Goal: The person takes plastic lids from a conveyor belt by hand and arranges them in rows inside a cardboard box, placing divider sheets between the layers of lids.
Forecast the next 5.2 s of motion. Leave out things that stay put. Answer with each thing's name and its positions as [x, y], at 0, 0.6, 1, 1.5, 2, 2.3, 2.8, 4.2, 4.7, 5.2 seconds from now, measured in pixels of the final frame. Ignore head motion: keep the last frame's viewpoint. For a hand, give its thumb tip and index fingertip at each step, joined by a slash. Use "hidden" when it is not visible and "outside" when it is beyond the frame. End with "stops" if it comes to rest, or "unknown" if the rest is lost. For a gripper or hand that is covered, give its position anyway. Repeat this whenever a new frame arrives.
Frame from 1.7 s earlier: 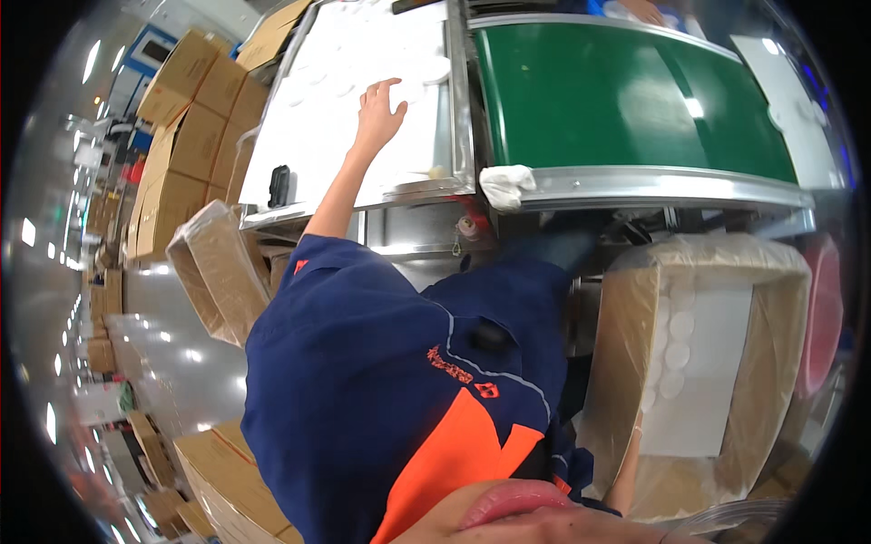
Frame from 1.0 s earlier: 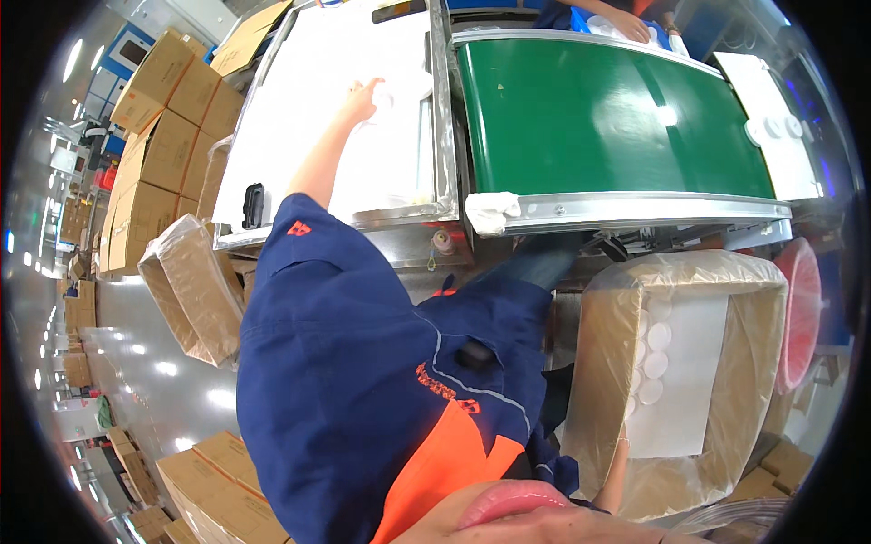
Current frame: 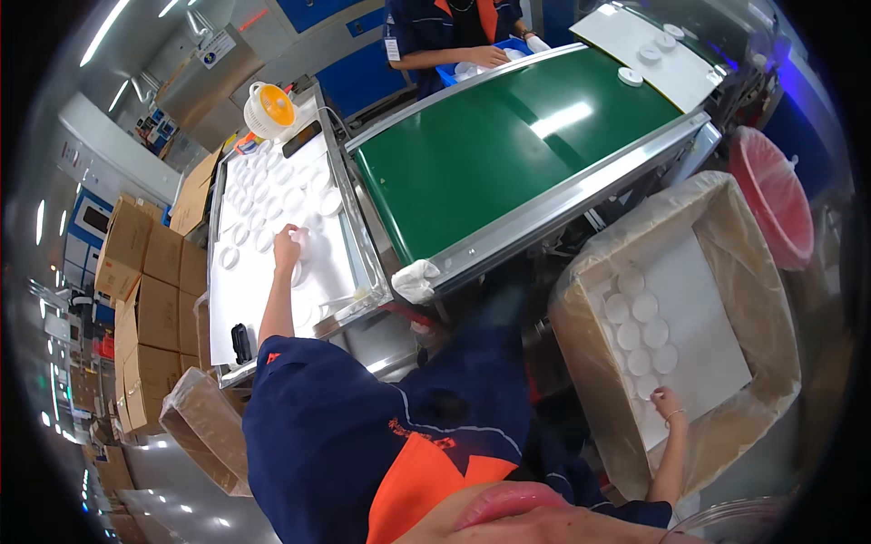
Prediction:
bunch of four white plastic lids: [298, 246] [726, 357] [751, 399] [713, 390] [690, 391] [663, 414] stops
left hand: [293, 243]/[299, 231] [672, 301]/[690, 311] [715, 351]/[722, 357] [695, 382]/[709, 375] [651, 405]/[664, 395] [626, 425]/[631, 427] [618, 415]/[621, 424] [631, 417]/[648, 418] [626, 412]/[641, 422] [632, 424]/[647, 426]
right hand: [652, 397]/[656, 392] [771, 398]/[788, 398] [751, 405]/[765, 403] stops

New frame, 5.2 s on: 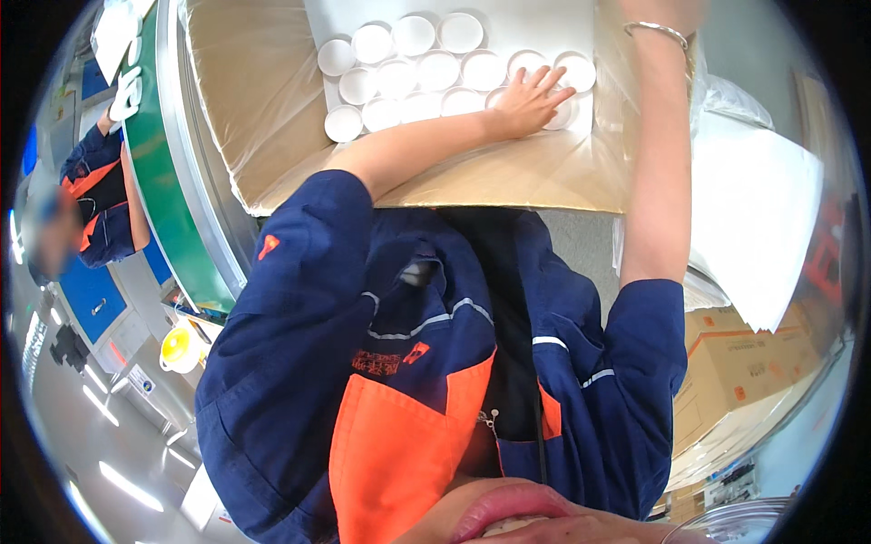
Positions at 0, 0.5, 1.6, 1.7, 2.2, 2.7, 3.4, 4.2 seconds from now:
left hand: [553, 111]/[571, 94] [540, 107]/[559, 87] [385, 134]/[375, 118] [392, 134]/[380, 116] [378, 135]/[364, 115] [524, 5]/outside [527, 15]/outside [427, 75]/[417, 48]

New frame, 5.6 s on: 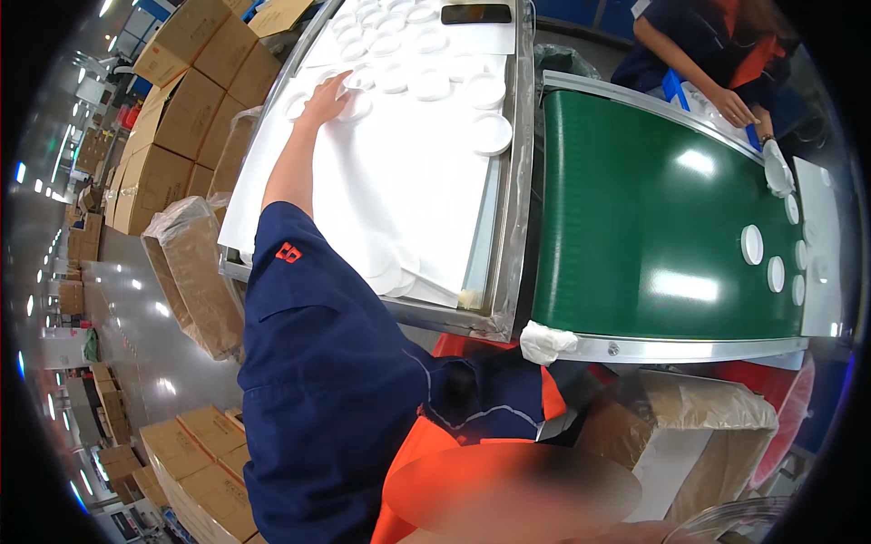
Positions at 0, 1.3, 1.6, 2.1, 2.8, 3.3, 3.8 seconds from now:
bunch of four white plastic lids: hidden hidden hidden [387, 94] [442, 93] [465, 119] [672, 385]
left hand: [352, 94]/[353, 73] [351, 161]/[361, 145] [376, 143]/[367, 127] [399, 81]/[382, 62] [440, 81]/[458, 75] [446, 106]/[459, 103] [652, 331]/[664, 314]
right hand: [686, 508]/[683, 516] [671, 532]/[673, 539] [685, 523]/[687, 532] outside outside outside outside

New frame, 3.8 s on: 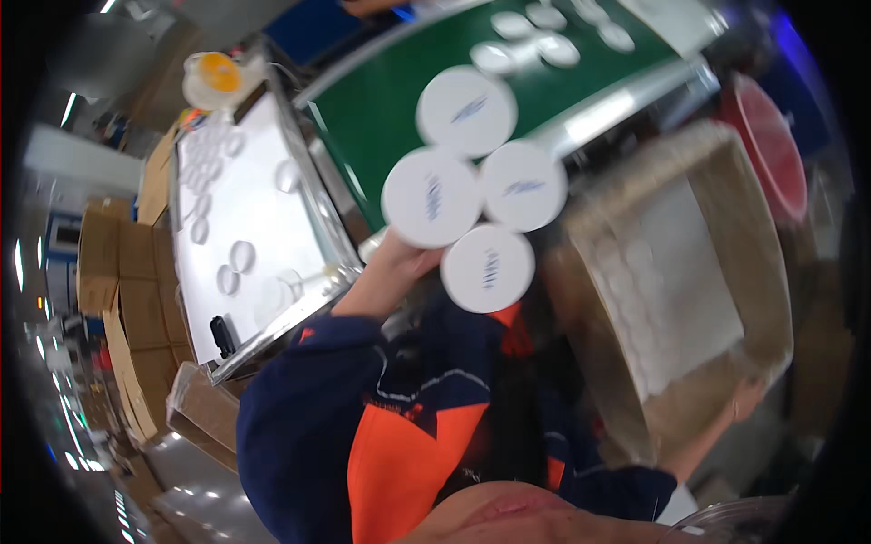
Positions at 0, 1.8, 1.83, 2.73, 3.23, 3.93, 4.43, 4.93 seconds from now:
bunch of four white plastic lids: [475, 188] [680, 298] [680, 304] [666, 322] hidden hidden hidden hidden
pair of white plastic lids: [287, 174] hidden hidden hidden [280, 204] [298, 194] [293, 197] [291, 198]
left hand: [430, 174]/[436, 157] [692, 301]/[690, 293] [691, 315]/[691, 308] [645, 308]/[657, 294] [291, 205]/[275, 190] [293, 193]/[295, 181] [284, 209]/[286, 187] [277, 236]/[276, 228]
right hand: [747, 380]/[760, 380] [744, 379]/[752, 381] [744, 378]/[752, 380] [751, 373]/[765, 373] [654, 359]/[677, 345] [658, 360]/[673, 353] [669, 346]/[678, 338] [667, 348]/[675, 341]

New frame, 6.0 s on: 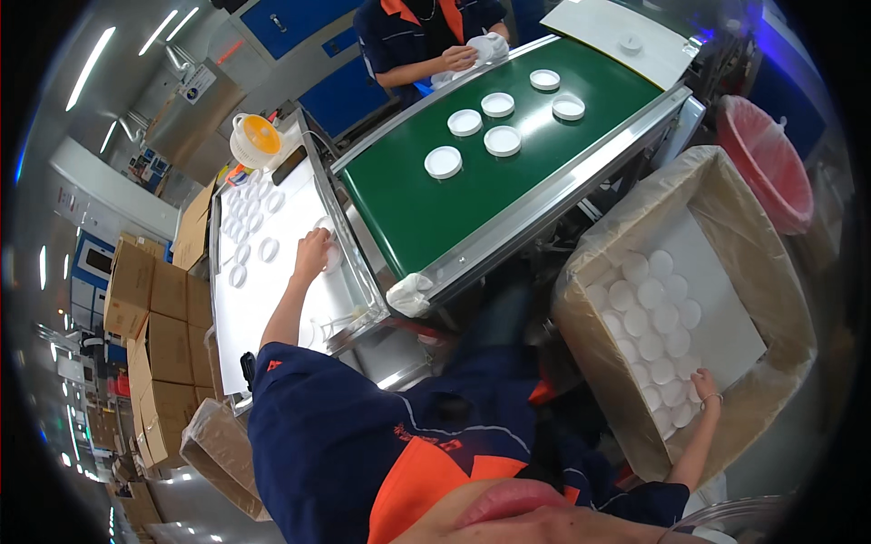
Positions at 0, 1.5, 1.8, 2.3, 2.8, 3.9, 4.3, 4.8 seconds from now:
pair of white plastic lids: [327, 242] [678, 317] [679, 324] [704, 320] [738, 346] [697, 340] hidden hidden
left hand: [329, 244]/[328, 238] [675, 316]/[672, 306] [674, 329]/[673, 317] [696, 296]/[715, 313] [732, 323]/[744, 348] [683, 359]/[694, 343] [637, 287]/[654, 267] [396, 182]/[395, 164]
right hand: [692, 375]/[698, 368] [698, 341]/[706, 325] [692, 335]/[690, 322] [783, 371]/[798, 365] [773, 373]/[790, 371] [773, 370]/[791, 367] [718, 371]/[739, 355] [686, 399]/[707, 388]

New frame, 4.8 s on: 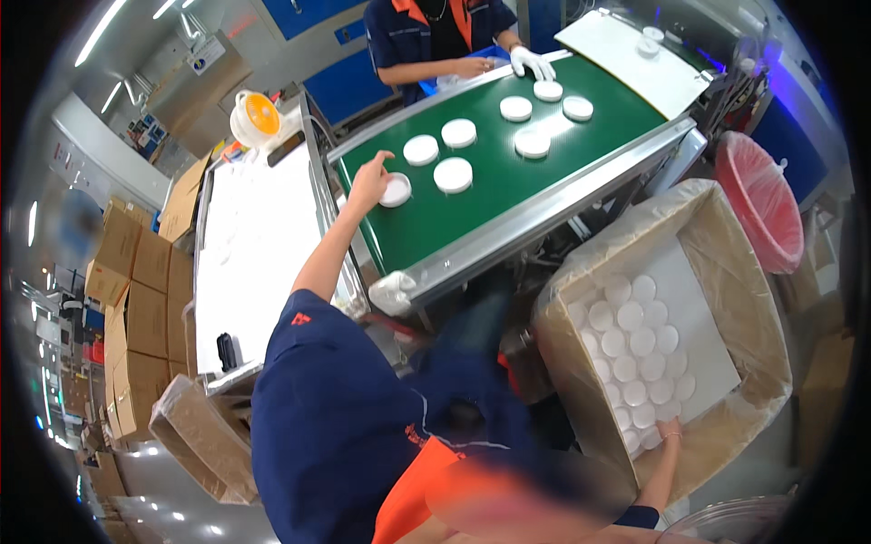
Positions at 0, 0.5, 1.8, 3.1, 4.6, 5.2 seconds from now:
bunch of four white plastic lids: [430, 163] [421, 167] [412, 155] [584, 244] [678, 310] [453, 178]
left hand: [390, 177]/[391, 158] [411, 180]/[433, 167] [417, 153]/[424, 133] [537, 223]/[565, 222] [651, 282]/[672, 285] [441, 171]/[445, 158]
right hand: [657, 420]/[679, 412] [663, 384]/[679, 373] [662, 383]/[671, 376] [627, 367]/[629, 351] [587, 399]/[586, 373] [587, 397]/[590, 360]

